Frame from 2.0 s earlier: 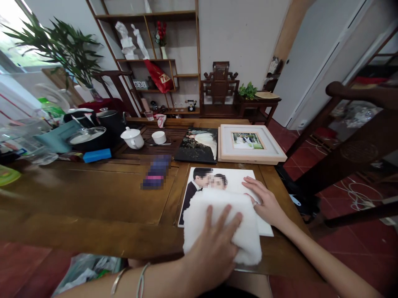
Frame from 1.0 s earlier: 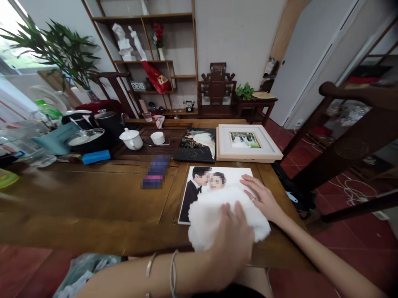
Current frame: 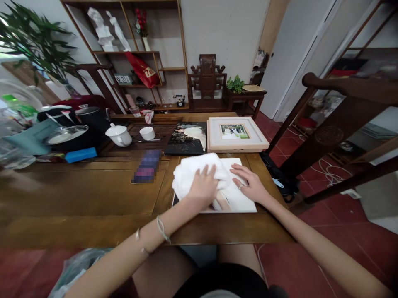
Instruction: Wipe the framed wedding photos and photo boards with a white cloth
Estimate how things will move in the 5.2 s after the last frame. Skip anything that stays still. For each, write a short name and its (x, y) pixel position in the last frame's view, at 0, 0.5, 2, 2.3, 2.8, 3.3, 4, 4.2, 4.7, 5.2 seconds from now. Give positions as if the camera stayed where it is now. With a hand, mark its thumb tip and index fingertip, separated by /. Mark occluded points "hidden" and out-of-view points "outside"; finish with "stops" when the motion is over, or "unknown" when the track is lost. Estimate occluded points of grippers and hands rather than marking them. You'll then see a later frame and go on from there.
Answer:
folded white cloth: (200, 175) (218, 163) (201, 208) (193, 182) (188, 185) (187, 175) (192, 210) (187, 179) (185, 170) (199, 201)
left hand: (216, 190)/(216, 185) (235, 169)/(232, 166) (215, 229)/(215, 224) (202, 202)/(207, 196) (192, 204)/(198, 202) (191, 191)/(197, 186) (196, 233)/(200, 227) (193, 195)/(198, 191) (192, 183)/(196, 180) (208, 221)/(210, 214)

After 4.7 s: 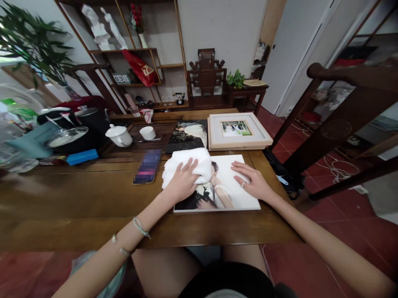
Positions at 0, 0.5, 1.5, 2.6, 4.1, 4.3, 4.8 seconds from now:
folded white cloth: (187, 169) (202, 201) (208, 192) (209, 173) (182, 166) (182, 174) (190, 182)
left hand: (195, 183)/(198, 179) (212, 221)/(214, 214) (220, 214)/(221, 206) (225, 187)/(225, 183) (197, 177)/(196, 172) (195, 189)/(194, 186) (202, 201)/(201, 197)

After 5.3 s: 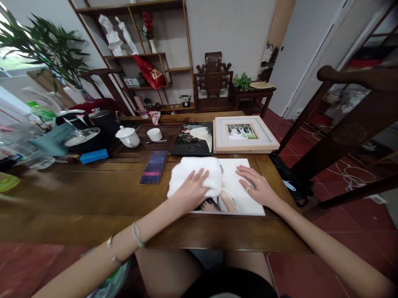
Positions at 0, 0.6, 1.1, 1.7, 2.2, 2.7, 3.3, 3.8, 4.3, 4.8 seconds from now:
folded white cloth: (196, 178) (195, 161) (199, 212) (193, 164) (208, 188) (204, 176) (210, 182) (216, 194) (216, 200) (231, 220)
left hand: (206, 197)/(207, 192) (193, 177)/(202, 177) (208, 235)/(212, 227) (202, 176)/(207, 174) (214, 214)/(224, 207) (209, 196)/(216, 193) (221, 201)/(224, 196) (236, 214)/(232, 204) (237, 202)/(231, 193) (255, 240)/(250, 224)

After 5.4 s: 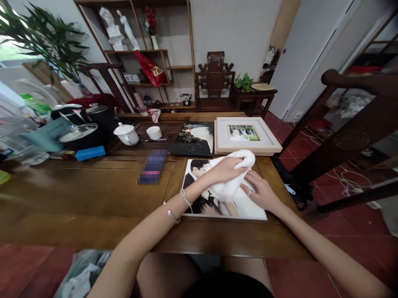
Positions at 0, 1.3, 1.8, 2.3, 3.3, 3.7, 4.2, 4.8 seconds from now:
folded white cloth: (231, 174) (212, 173) (210, 207) (203, 172) (199, 176) (205, 225) (195, 166) (210, 190)
left hand: (247, 168)/(244, 170) (220, 189)/(223, 188) (224, 233)/(226, 226) (209, 190)/(217, 189) (199, 190)/(208, 191) (205, 255)/(215, 247) (198, 176)/(205, 176) (218, 214)/(224, 210)

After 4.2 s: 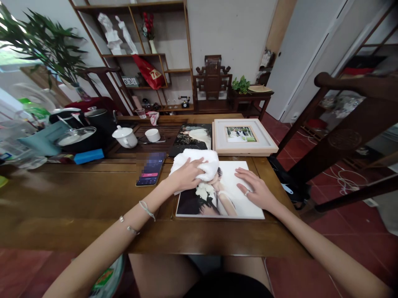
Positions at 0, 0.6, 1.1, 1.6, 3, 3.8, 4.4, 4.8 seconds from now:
folded white cloth: (194, 167) (209, 190) (213, 191) (211, 182) (224, 167) (202, 189) (201, 206) (198, 169)
left hand: (196, 177)/(203, 177) (216, 214)/(222, 210) (235, 211)/(233, 201) (229, 199)/(227, 191) (236, 169)/(240, 170) (209, 211)/(218, 206) (203, 231)/(211, 227) (201, 185)/(208, 183)

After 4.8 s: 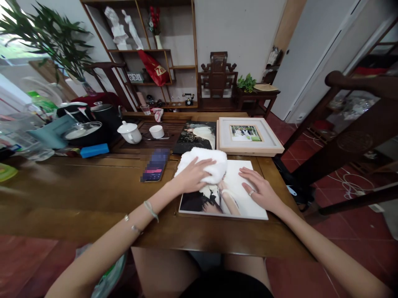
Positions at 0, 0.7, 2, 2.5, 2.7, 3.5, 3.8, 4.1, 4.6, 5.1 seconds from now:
folded white cloth: (201, 167) (217, 205) (219, 191) (214, 176) (225, 170) (223, 217) (206, 174) (205, 175) (204, 176) (210, 204)
left hand: (204, 183)/(211, 182) (215, 231)/(228, 225) (238, 207)/(236, 195) (226, 192)/(229, 188) (240, 170)/(240, 172) (242, 241)/(240, 227) (216, 191)/(221, 185) (215, 197)/(221, 191) (210, 194)/(218, 190) (218, 231)/(225, 223)

